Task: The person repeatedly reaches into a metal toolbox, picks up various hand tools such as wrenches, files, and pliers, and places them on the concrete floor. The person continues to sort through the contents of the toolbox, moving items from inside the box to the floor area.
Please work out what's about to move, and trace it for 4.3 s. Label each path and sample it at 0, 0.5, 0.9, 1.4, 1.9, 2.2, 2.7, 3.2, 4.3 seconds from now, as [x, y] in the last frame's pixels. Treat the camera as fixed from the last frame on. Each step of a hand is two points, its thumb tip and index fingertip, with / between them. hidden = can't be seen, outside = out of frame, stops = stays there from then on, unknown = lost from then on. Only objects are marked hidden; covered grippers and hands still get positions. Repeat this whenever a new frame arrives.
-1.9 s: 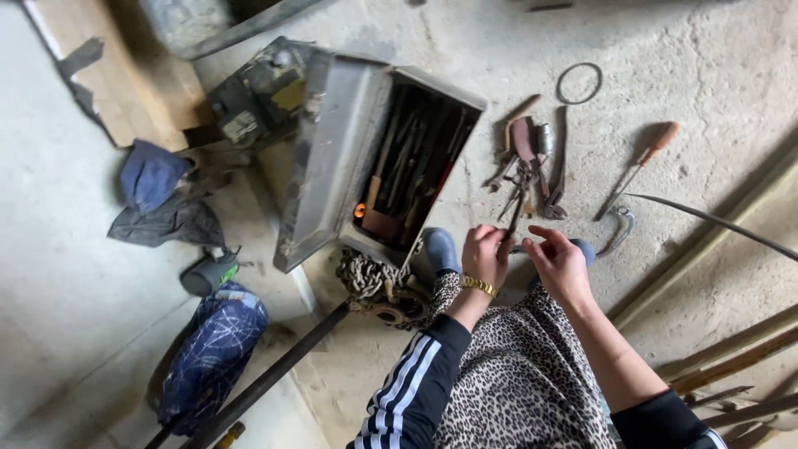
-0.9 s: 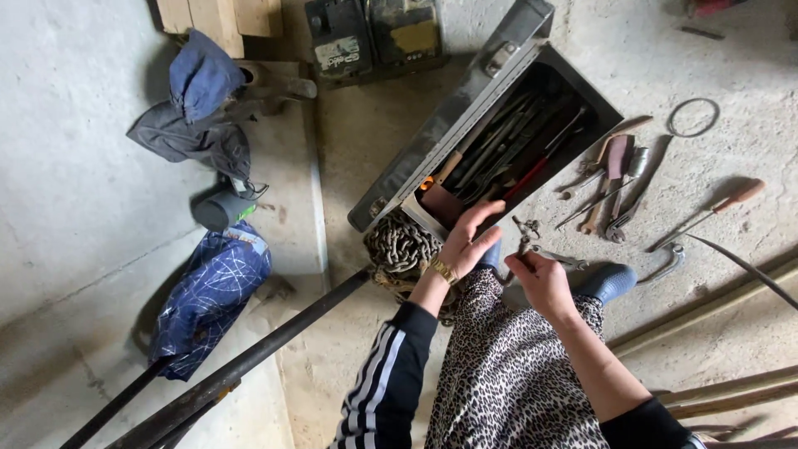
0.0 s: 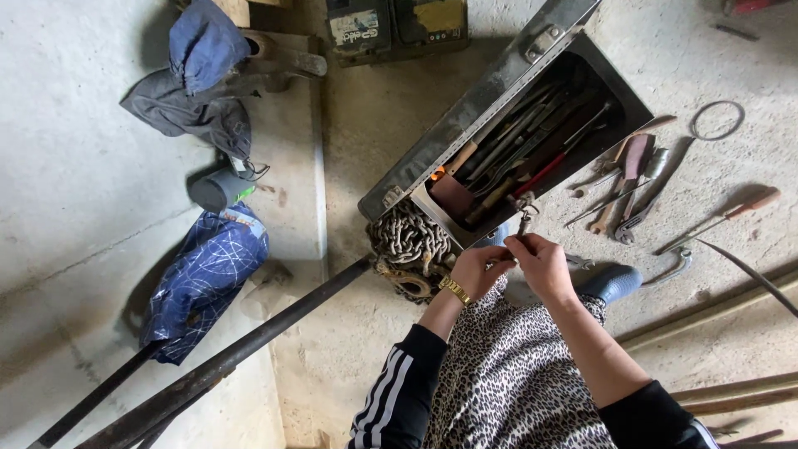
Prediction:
metal tool with knobbed head: [522, 227] [479, 183] hidden hidden hidden hidden hidden hidden hidden
left hand: [513, 265]/[512, 256] [470, 202]/[463, 201] [476, 207]/[472, 204] [470, 203]/[469, 204] [474, 202]/[469, 201] [466, 200]/[465, 197] [476, 199]/[471, 184] [554, 208]/[556, 193] [590, 221]/[597, 208]
right hand: [509, 241]/[509, 242] [533, 251]/[534, 243] [539, 263]/[537, 254] [537, 271]/[534, 261] [534, 274]/[532, 264] [532, 273]/[529, 264] [536, 272]/[531, 263] [586, 286]/[579, 275] [636, 274]/[627, 266]

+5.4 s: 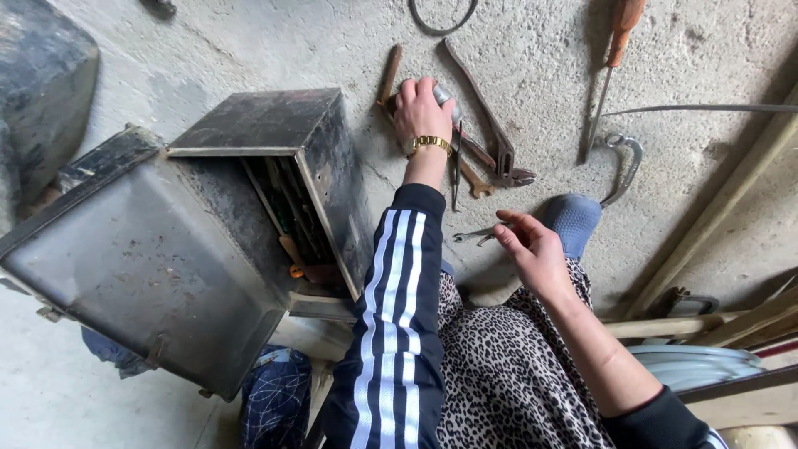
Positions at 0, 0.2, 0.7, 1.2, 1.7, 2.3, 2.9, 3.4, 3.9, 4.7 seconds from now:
silver cylindrical socket: [445, 101] [450, 114] [440, 218] [388, 324] [355, 328] [334, 300] [272, 178] hidden hidden hidden
left hand: [454, 101]/[434, 84] [460, 113]/[445, 105] [458, 212]/[427, 187] [411, 325]/[372, 295] [370, 333]/[342, 301] [352, 309]/[359, 285] [295, 174]/[289, 177] [283, 168]/[269, 160] [303, 178]/[287, 167] [314, 250]/[299, 240]
right hand: [498, 230]/[497, 215] [493, 232]/[493, 217] [483, 267]/[501, 228] [430, 332]/[414, 295] [388, 336]/[385, 307] [356, 326]/[353, 287] [356, 314]/[372, 280] [367, 305]/[385, 276] [370, 311]/[385, 282] [400, 326]/[414, 295]

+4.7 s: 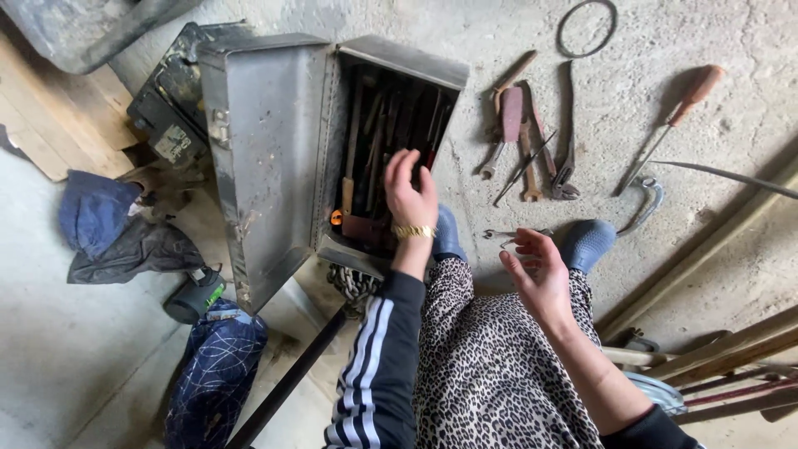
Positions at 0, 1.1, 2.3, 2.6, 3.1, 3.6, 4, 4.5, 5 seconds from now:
reddish sandpaper strip: [511, 114] [510, 115] [458, 238] [428, 258] [413, 274] [389, 257] hidden hidden hidden
left hand: [423, 169]/[413, 153] [506, 140]/[495, 140] [476, 263]/[474, 255] [413, 258]/[401, 235] [408, 271]/[400, 263] [386, 251]/[386, 252] [412, 251]/[415, 252] [435, 253]/[434, 248] [439, 258]/[438, 255]
right hand: [503, 255]/[518, 232] [577, 232]/[594, 211] [480, 253]/[481, 243] [454, 260]/[455, 250] [439, 268]/[437, 260] [441, 283]/[441, 254] [456, 284]/[456, 256] stops

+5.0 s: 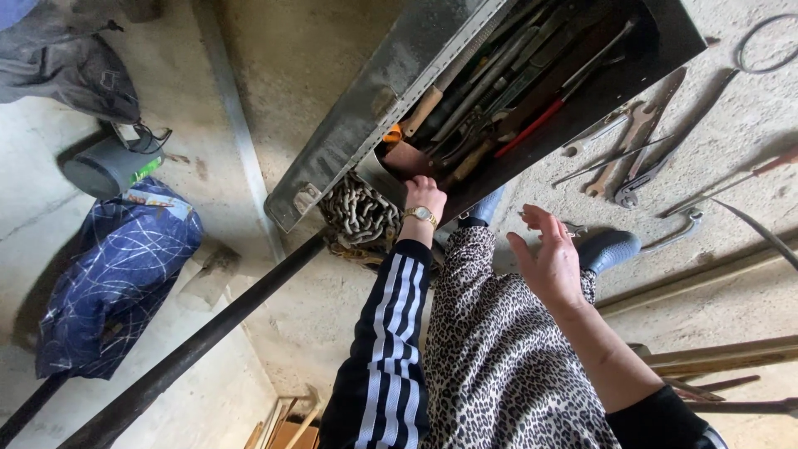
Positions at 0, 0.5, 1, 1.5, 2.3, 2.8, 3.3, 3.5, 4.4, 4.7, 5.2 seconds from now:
thin dark needle file: hidden hidden hidden hidden [591, 141] [587, 139] [578, 150] [586, 180] [602, 219] [566, 201] [474, 80]
left hand: [434, 199]/[431, 195] [429, 185]/[426, 177] [488, 160]/[491, 146] [576, 168]/[587, 155] [581, 160]/[573, 151] [581, 153]/[570, 146] [575, 162]/[566, 160] [593, 184]/[579, 179] [616, 229]/[595, 219] [571, 212]/[555, 201] [464, 107]/[456, 109]
right hand: [509, 237]/[527, 207] [511, 238]/[531, 207] [537, 252]/[559, 225] [596, 255]/[625, 233] [633, 246]/[658, 232] [632, 245]/[656, 229] [628, 244]/[652, 229] [625, 249]/[641, 234] [590, 239]/[591, 231] [556, 223]/[563, 211] [520, 206]/[530, 186]

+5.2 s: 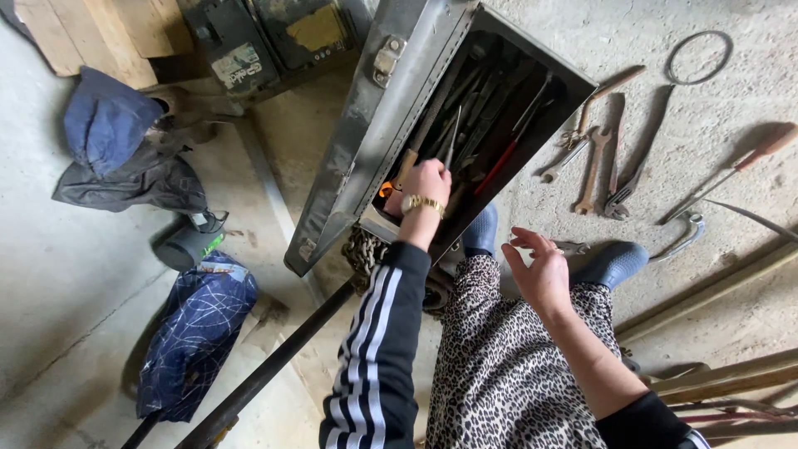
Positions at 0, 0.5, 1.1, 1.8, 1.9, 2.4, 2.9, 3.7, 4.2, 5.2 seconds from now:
small silver open-end wrench: [565, 158] [565, 158] [565, 158] [565, 158] [565, 158] [565, 158] [567, 150] [568, 164] [648, 260] [542, 354]
left hand: [448, 170]/[443, 173] [432, 132]/[432, 134] [434, 122]/[432, 122] [448, 141]/[444, 134] [471, 157]/[470, 150] [561, 176]/[558, 166] [564, 169]/[554, 155] [572, 177]/[564, 176] [645, 265]/[637, 261] [537, 369]/[539, 354]
right hand: [506, 248]/[513, 228] [502, 250]/[512, 234] [510, 249]/[520, 234] [530, 259]/[539, 244] [542, 262]/[552, 247] [602, 270]/[611, 255] [643, 269]/[651, 257] [649, 264]/[657, 251] [671, 303]/[679, 285] [559, 344]/[560, 327]

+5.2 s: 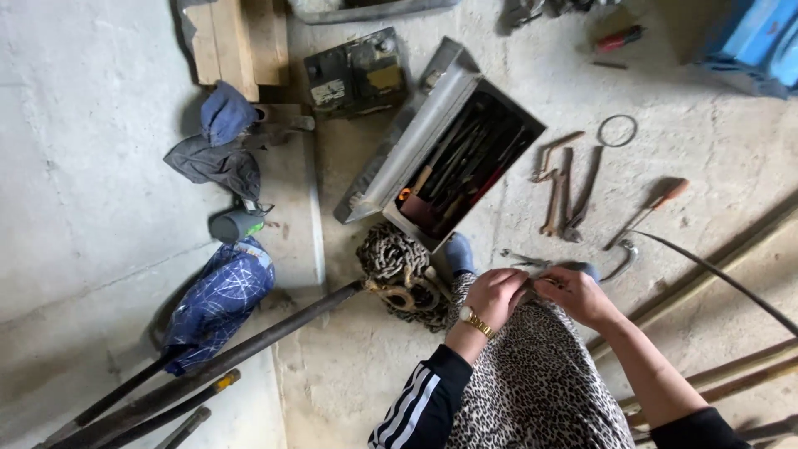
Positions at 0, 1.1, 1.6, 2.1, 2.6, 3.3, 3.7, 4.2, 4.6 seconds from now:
small silver open-end wrench: [529, 284] [448, 195] [442, 182] [437, 170] [441, 167] [436, 168] [436, 168] hidden hidden
left hand: [526, 289]/[527, 274] [450, 201]/[444, 202] [440, 191]/[435, 189] [430, 176]/[429, 176] [432, 175]/[432, 176] [430, 187]/[430, 180] [469, 193]/[469, 184] [521, 263]/[523, 253] [517, 271]/[518, 269]
right hand: [540, 287]/[540, 281] [503, 230]/[509, 223] [504, 231]/[507, 224] [501, 238]/[504, 231] [496, 240]/[499, 234] [493, 244]/[495, 239] [507, 263]/[509, 259] [551, 292]/[553, 289] [566, 300]/[565, 297]

